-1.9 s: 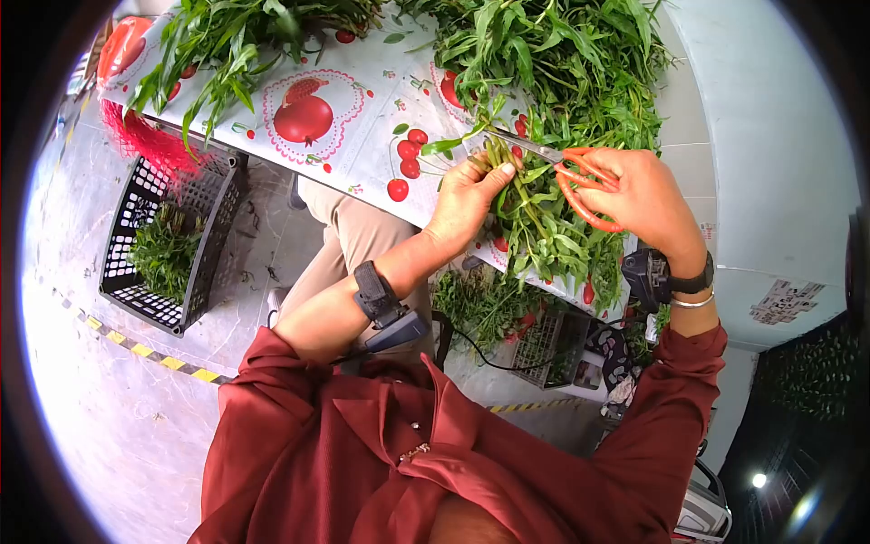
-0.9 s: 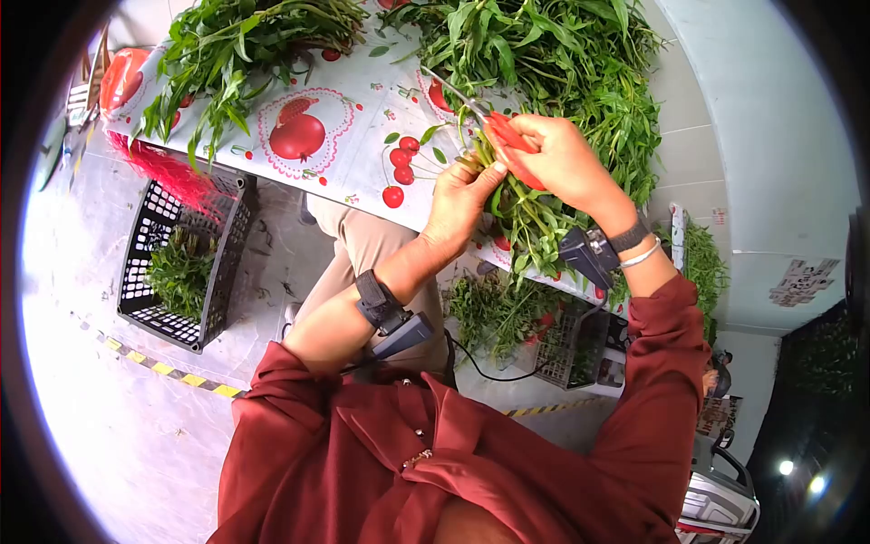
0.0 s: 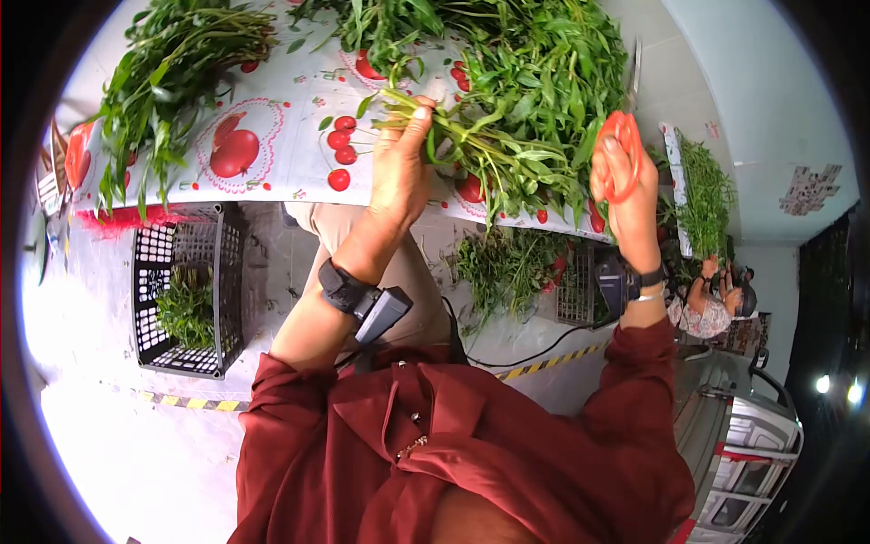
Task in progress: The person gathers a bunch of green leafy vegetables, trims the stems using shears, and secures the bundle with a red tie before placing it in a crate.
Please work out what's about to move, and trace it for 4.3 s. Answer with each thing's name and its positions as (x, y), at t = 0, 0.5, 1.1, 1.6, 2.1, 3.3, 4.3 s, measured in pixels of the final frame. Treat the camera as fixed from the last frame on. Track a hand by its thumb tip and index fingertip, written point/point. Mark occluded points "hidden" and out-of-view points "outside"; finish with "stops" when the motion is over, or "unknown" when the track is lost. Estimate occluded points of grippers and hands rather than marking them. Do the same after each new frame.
red-handled shears: (624, 136) (607, 252) (555, 258) (552, 247) (549, 264) (617, 191) (555, 221)
right hand: (605, 138)/(597, 141) (612, 252)/(593, 257) (565, 262)/(539, 277) (560, 246)/(531, 260) (547, 271)/(541, 281) (612, 198)/(612, 194) (561, 224)/(545, 233)

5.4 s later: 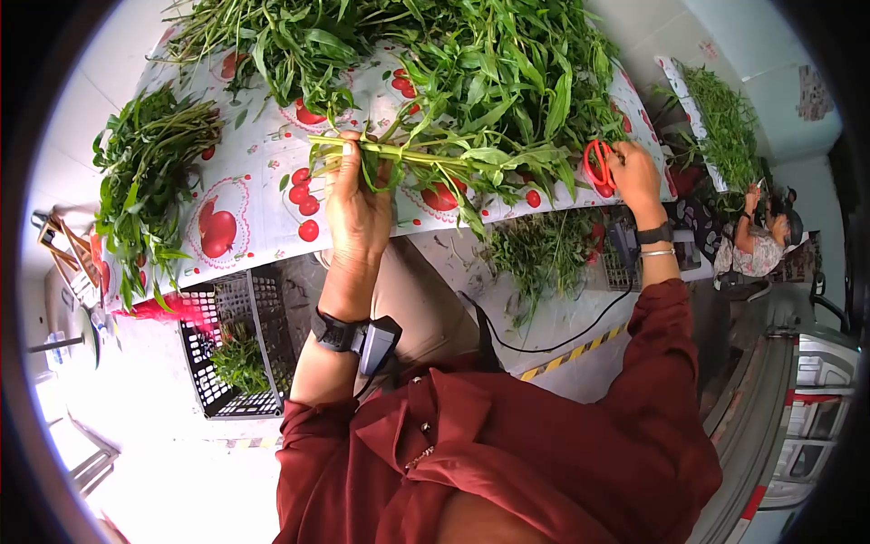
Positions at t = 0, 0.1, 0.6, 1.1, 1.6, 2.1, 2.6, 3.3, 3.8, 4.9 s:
bunch of leafy greens: (428, 158) (427, 159) (418, 161) (404, 166) (419, 160) (428, 164) (431, 161) (428, 142) stops
leafy green sprig: hidden hidden hidden hidden hidden hidden (522, 130) (574, 98) (588, 136) (578, 137)
right hand: (611, 155)/(616, 146) (598, 132)/(599, 127) (531, 84)/(525, 82) (374, 142)/(372, 133) (444, 113)/(440, 104) (532, 181)/(526, 175) (527, 160)/(524, 147) (612, 80)/(609, 85) (594, 108)/(591, 99) (590, 110)/(588, 103)

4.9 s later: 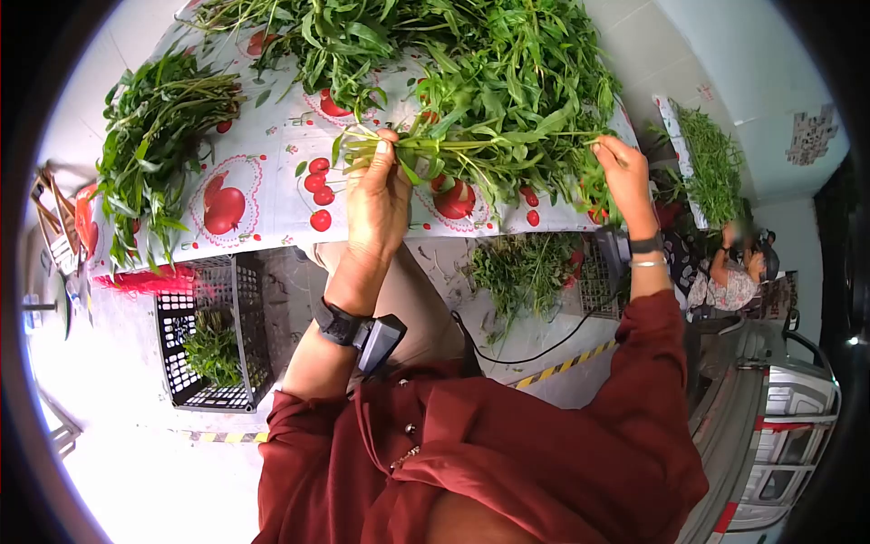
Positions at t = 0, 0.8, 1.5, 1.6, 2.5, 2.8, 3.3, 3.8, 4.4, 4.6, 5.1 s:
bunch of leafy greens: (449, 150) (457, 150) (449, 153) (448, 152) (449, 154) (449, 159) (433, 164) (443, 163) (442, 187) stops
leafy green sprig: (582, 166) (669, 212) (566, 168) (561, 167) (601, 177) (585, 159) (458, 167) (472, 160) hidden hidden hidden
left hand: (378, 140)/(386, 136) (369, 142)/(381, 133) (371, 143)/(381, 135) (372, 143)/(382, 135) (378, 139)/(386, 134) (394, 142)/(399, 136) (390, 143)/(391, 122) (388, 142)/(400, 132) (398, 145)/(404, 130) (407, 150)/(409, 135) (390, 140)/(397, 129)
right hand: (596, 143)/(594, 137) (711, 181)/(700, 177) (554, 155)/(551, 146) (551, 157)/(547, 147) (601, 121)/(592, 115) (560, 89)/(545, 91) (372, 115)/(370, 121) (421, 120)/(395, 93) (424, 166)/(374, 113) (418, 173)/(370, 113) (424, 163)/(383, 101)

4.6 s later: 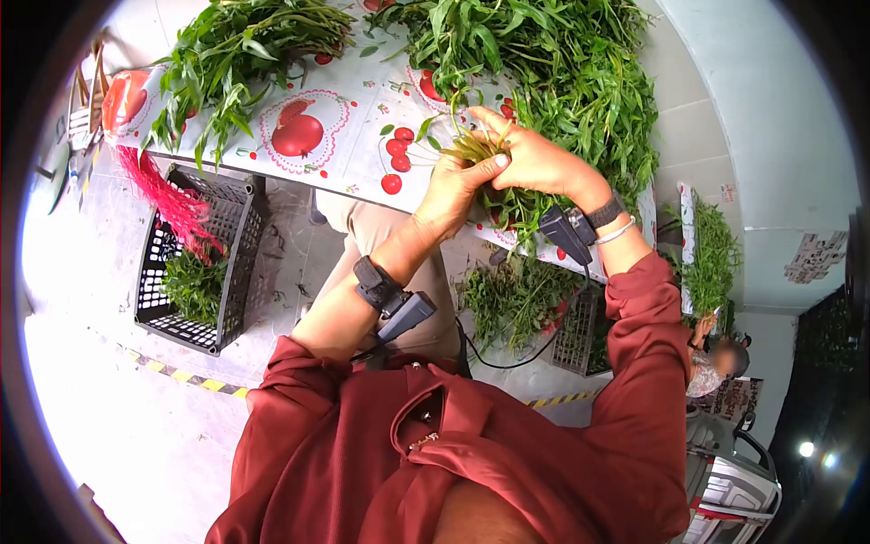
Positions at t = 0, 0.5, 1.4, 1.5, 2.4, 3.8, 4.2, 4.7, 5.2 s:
bunch of leafy greens: (514, 199) (515, 200) (507, 199) (508, 204) (555, 122) (287, 15) (302, 12) (293, 17) (288, 17)
left hand: (502, 154)/(502, 143) (489, 140)/(493, 133) (500, 146)/(511, 145) (517, 154)/(526, 153) (533, 57)/(531, 70) (323, 9)/outside outside (344, 29)/(361, 4) (329, 59)/(362, 6)
right hand: (494, 178)/(470, 110) (509, 171)/(495, 106) (508, 204)/(510, 140) (516, 190)/(515, 146) (549, 169)/(594, 105) (553, 235)/(562, 208) stops

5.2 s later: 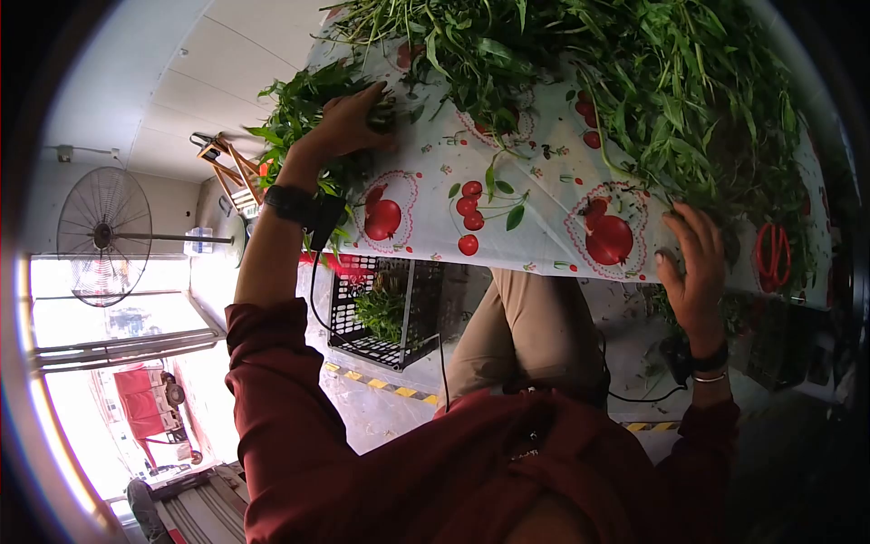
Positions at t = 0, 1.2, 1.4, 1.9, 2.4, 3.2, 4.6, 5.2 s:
bunch of leafy greens: (326, 129) (317, 130) (318, 130) (317, 134) (317, 138) (321, 151) (316, 157) (316, 159)
left hand: (384, 140)/(382, 80) (360, 153)/(361, 83) (356, 153)/(361, 95) (354, 135)/(355, 109) (351, 134)/(357, 103) (337, 117)/(336, 96) (325, 120)/(322, 101) (324, 124)/(326, 106)

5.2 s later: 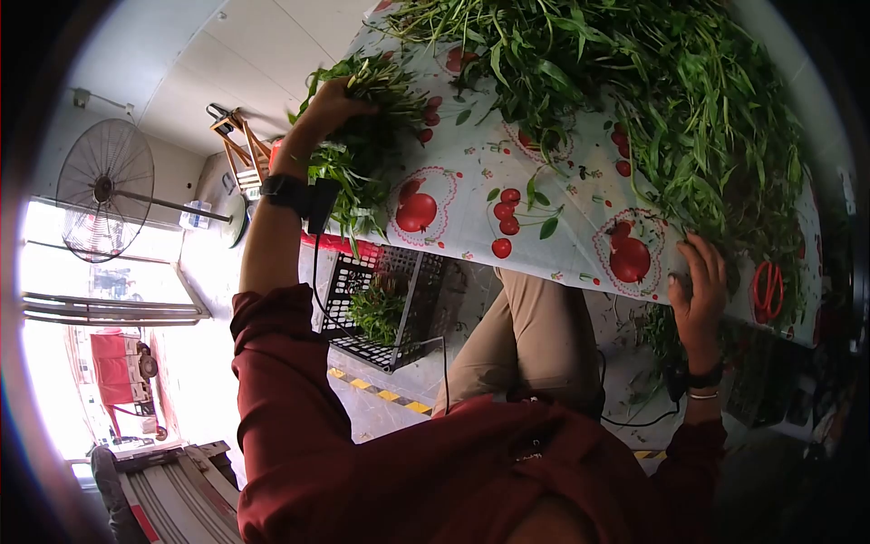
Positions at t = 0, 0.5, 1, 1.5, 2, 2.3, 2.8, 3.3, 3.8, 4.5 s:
bunch of leafy greens: (356, 141) (359, 139) (355, 144) (355, 142) (340, 144) (279, 146) (231, 285) (306, 346) (324, 355) (344, 356)
left hand: (373, 108)/(376, 91) (379, 104)/(382, 80) (374, 106)/(376, 91) (373, 103)/(375, 88) (332, 98)/(334, 89) (236, 114)/(237, 107) (192, 272)/(190, 264) (281, 323)/(280, 316) (310, 322)/(311, 311) (337, 322)/(342, 303)
right hand: (679, 279)/(685, 246) (679, 279)/(686, 247) (562, 228)/(547, 186) (417, 137)/(389, 114) (417, 133)/(396, 110) (413, 134)/(395, 112) (422, 123)/(393, 106) (386, 143)/(368, 119) (324, 316)/(324, 308) (339, 306)/(340, 306)

